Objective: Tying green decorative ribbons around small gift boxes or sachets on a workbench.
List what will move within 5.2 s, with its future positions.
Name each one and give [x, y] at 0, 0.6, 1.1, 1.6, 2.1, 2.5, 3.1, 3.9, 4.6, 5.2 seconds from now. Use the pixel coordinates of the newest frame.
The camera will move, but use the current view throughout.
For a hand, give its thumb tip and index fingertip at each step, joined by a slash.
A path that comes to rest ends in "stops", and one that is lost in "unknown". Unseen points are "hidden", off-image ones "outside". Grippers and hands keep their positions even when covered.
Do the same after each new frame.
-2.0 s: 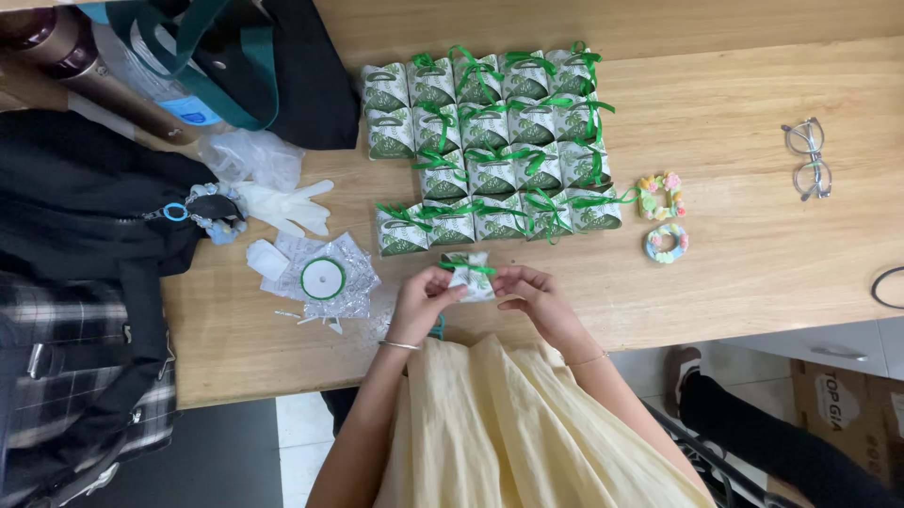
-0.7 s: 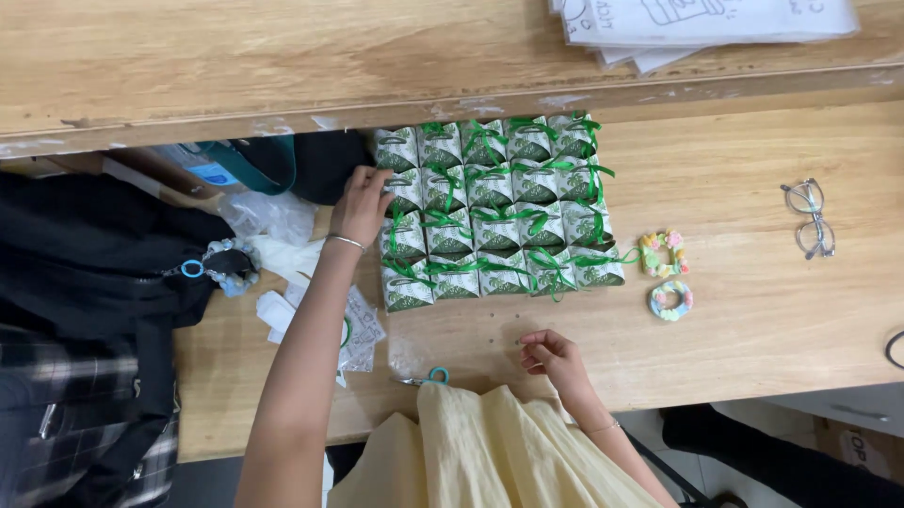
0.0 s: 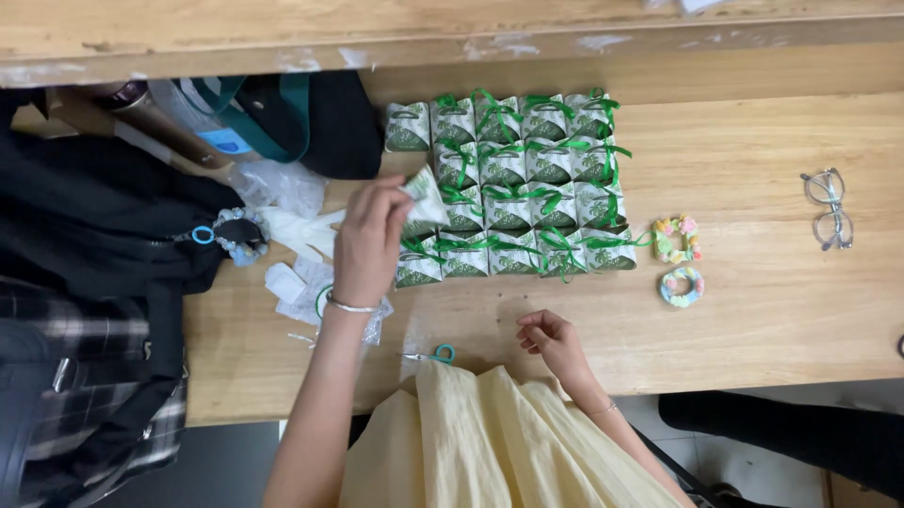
green and white gift box: [422, 202] [481, 319] [474, 313] [471, 322] [483, 333] stops
green ribbon spool: [325, 301] [325, 301] [323, 311] [354, 295] [445, 312] [454, 333] [469, 336] [418, 309] [373, 319] [376, 319]
length of green ribbon: hidden hidden hidden hidden hidden hidden [497, 295] [506, 263] [524, 261] [526, 268]
left hand: [408, 205]/[402, 201] [477, 323]/[476, 307] [346, 324]/[308, 292] [389, 311]/[348, 264] [478, 342]/[445, 263] [495, 355]/[471, 275] [492, 355]/[487, 293] [417, 296]/[415, 270] [382, 300]/[378, 279] [395, 302]/[389, 288]
right hand: [529, 327]/[521, 325] [493, 339]/[494, 290] [494, 331]/[498, 294] [481, 333]/[486, 300] [473, 314]/[476, 277] [484, 330]/[483, 288] [520, 284]/[513, 287] [602, 241]/[586, 252] [678, 234]/[657, 248] [679, 237]/[654, 262]

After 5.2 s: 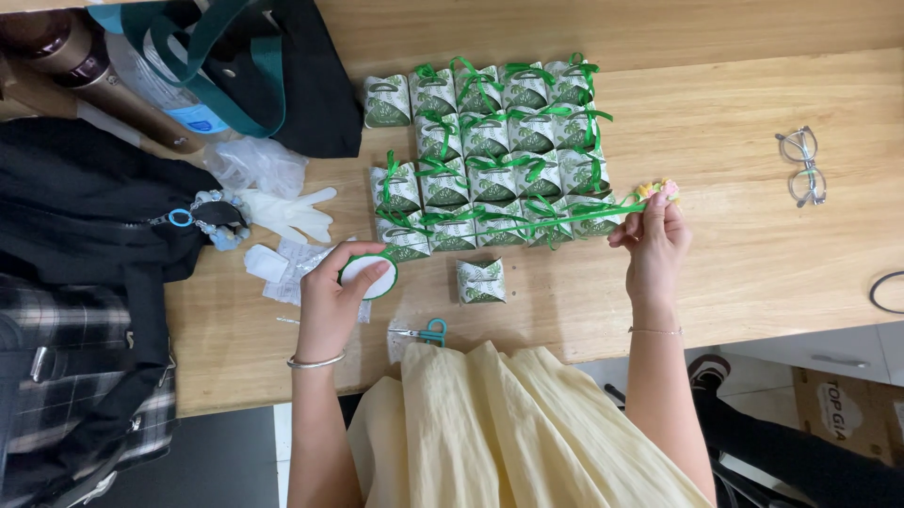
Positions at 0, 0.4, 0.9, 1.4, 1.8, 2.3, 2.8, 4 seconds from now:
green ribbon spool: [367, 275] [375, 274] [372, 255] [358, 261] [356, 257] [360, 247] [371, 253] [320, 269]
small teal scissors: [425, 333] [425, 333] [425, 333] [417, 330] [427, 326] [441, 285] [414, 278] [507, 266]
length of green ribbon: [516, 227] [512, 238] [445, 268] [447, 272] [451, 267] [448, 267] [425, 261] [451, 270]
left hand: [386, 264]/[379, 251] [393, 264]/[387, 250] [390, 250]/[386, 234] [373, 256]/[369, 240] [369, 251]/[353, 234] [378, 250]/[365, 239] [391, 255]/[380, 239] [348, 278]/[326, 243]
right hand: [664, 191]/[641, 218] [643, 202]/[621, 226] [487, 289]/[484, 281] [440, 331]/[434, 320] [434, 332]/[439, 323] [444, 295]/[439, 304] [416, 284]/[410, 289] [505, 278]/[498, 282]

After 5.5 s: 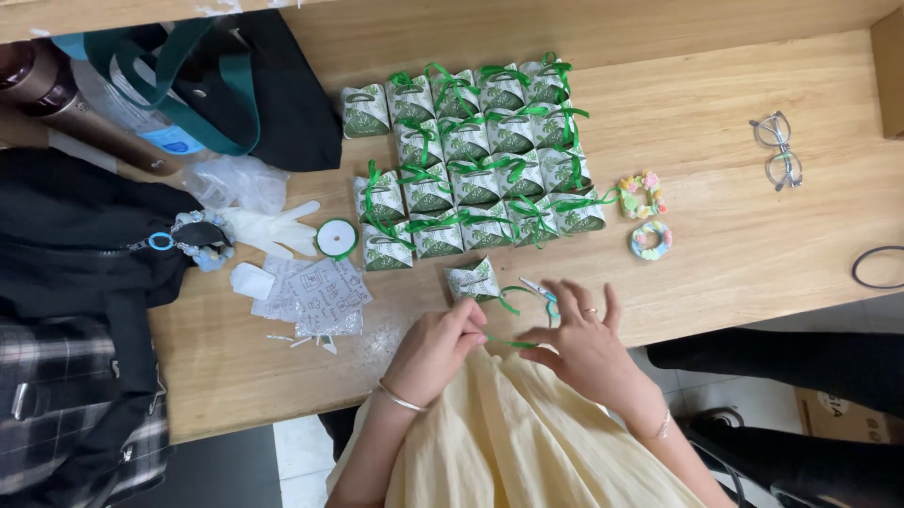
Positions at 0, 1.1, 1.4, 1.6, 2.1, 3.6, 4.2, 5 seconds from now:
length of green ribbon: [514, 343] [485, 322] [482, 328] [486, 325] [489, 301] [481, 239] [485, 249] [490, 260]
left hand: [484, 336]/[479, 326] [474, 291]/[471, 279] [470, 298]/[474, 282] [470, 292]/[467, 285] [448, 277]/[447, 279] [484, 252]/[472, 230] [485, 258]/[477, 237] [491, 271]/[476, 274]
right hand: [522, 349]/[521, 318] [484, 287]/[486, 291] [485, 292]/[476, 294] [486, 295]/[476, 292] [506, 295]/[498, 290] [488, 257]/[481, 252] [483, 280]/[477, 273] [499, 256]/[492, 261]

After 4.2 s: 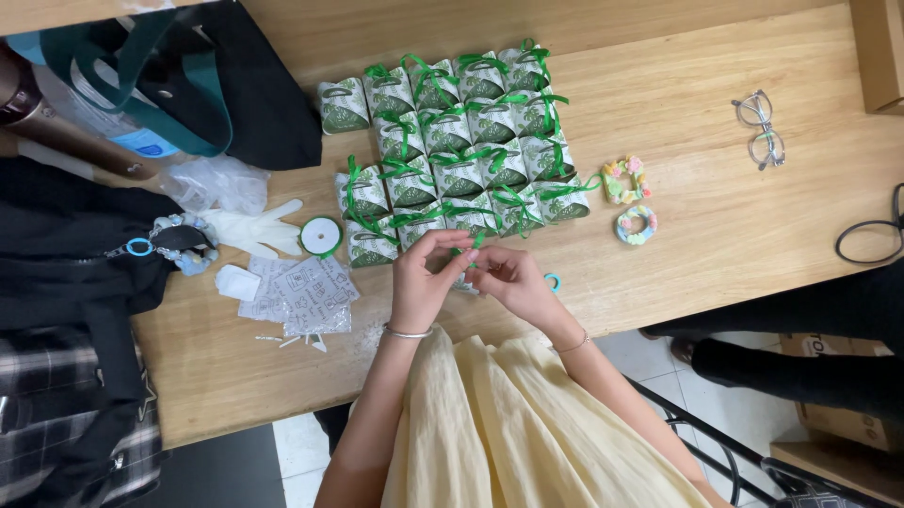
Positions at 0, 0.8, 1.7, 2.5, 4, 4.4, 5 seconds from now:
green and white gift box: [468, 281] [468, 281] [468, 281] [468, 281] [469, 299] [459, 286] [462, 285]
length of green ribbon: [472, 244] [478, 255] [479, 281] [470, 284] [469, 295] [463, 277] [461, 264]
left hand: [473, 253]/[463, 232] [479, 266]/[465, 269] [469, 270]/[463, 265] [400, 291]/[389, 284] [456, 298]/[451, 309] [453, 281]/[458, 275] [455, 274]/[454, 269]
right hand: [472, 276]/[466, 269] [488, 250]/[481, 255] [486, 286]/[478, 272] [549, 272]/[547, 267] [493, 293]/[487, 302] [477, 289]/[473, 290] [472, 267]/[467, 263]

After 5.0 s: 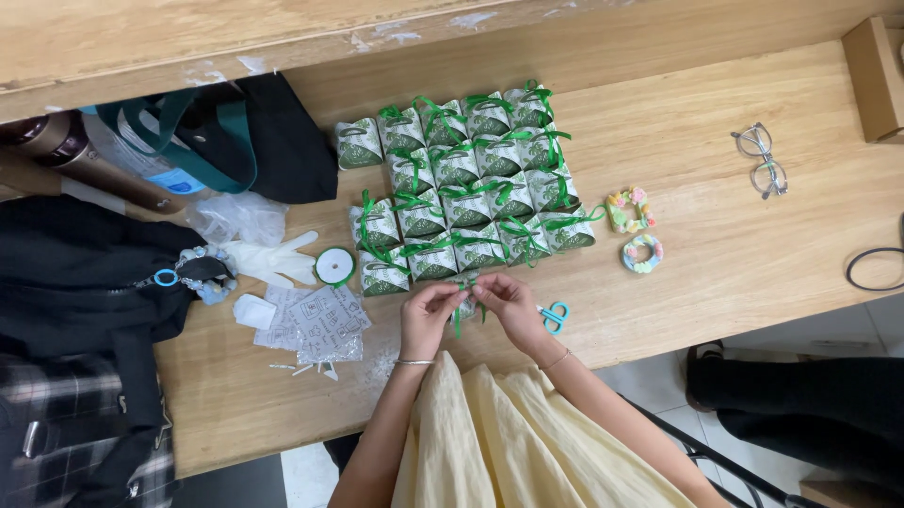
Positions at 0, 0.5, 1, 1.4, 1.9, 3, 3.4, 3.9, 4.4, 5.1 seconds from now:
length of green ribbon: [466, 286] [465, 290] [455, 316] [465, 285] [467, 297] [468, 289] [467, 293] [466, 293] [468, 293] [455, 286]
left hand: [461, 296]/[459, 291] [465, 299]/[453, 287] [466, 305]/[467, 292] [466, 298]/[458, 298] [467, 300]/[457, 292] [457, 294]/[462, 298] [458, 295]/[460, 293] [446, 297]/[439, 287] [445, 297]/[438, 294] [437, 342]/[427, 338]
right hand: [477, 289]/[472, 285] [475, 300]/[469, 293] [471, 303]/[470, 302] [471, 296]/[470, 284] [474, 304]/[469, 294] [472, 301]/[472, 300] [481, 292]/[476, 295] [496, 285]/[493, 289] [497, 285]/[494, 289] [449, 300]/[466, 283]

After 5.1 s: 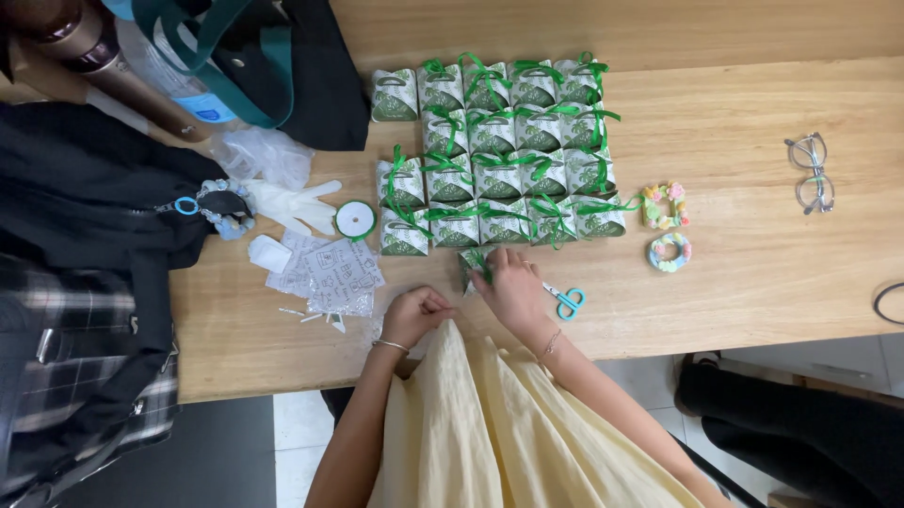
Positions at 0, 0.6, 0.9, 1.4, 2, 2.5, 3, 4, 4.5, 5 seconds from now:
green and white gift box: [477, 265] [448, 181] [388, 114] [397, 133] [398, 142] stops
green and white gift box: [394, 95] [394, 95] [394, 95] [394, 95] [404, 111] [440, 182] [475, 303] [465, 301] stops
green ribbon spool: [355, 219] [355, 219] [355, 219] [355, 219] [355, 219] [355, 219] [364, 226] [437, 280] [427, 277] [400, 288]
length of green ribbon: [479, 260] [456, 146] [391, 85] [392, 123] stops
left hand: [452, 312]/[443, 307] [451, 306]/[438, 303] [443, 310]/[434, 307] [437, 312]/[430, 306] [435, 300]/[425, 301] [416, 293]/[417, 290] [373, 242]/[361, 204] [405, 263]/[435, 246] [423, 277]/[426, 250] [400, 280]/[399, 255]
right hand: [472, 272]/[492, 257] [458, 164]/[483, 162] [387, 99]/[403, 91] [392, 130]/[396, 121] [399, 76]/[389, 51] [464, 174]/[458, 160] [488, 305]/[483, 298] [422, 326]/[419, 258] [511, 209]/[494, 218] [607, 182]/[582, 189]

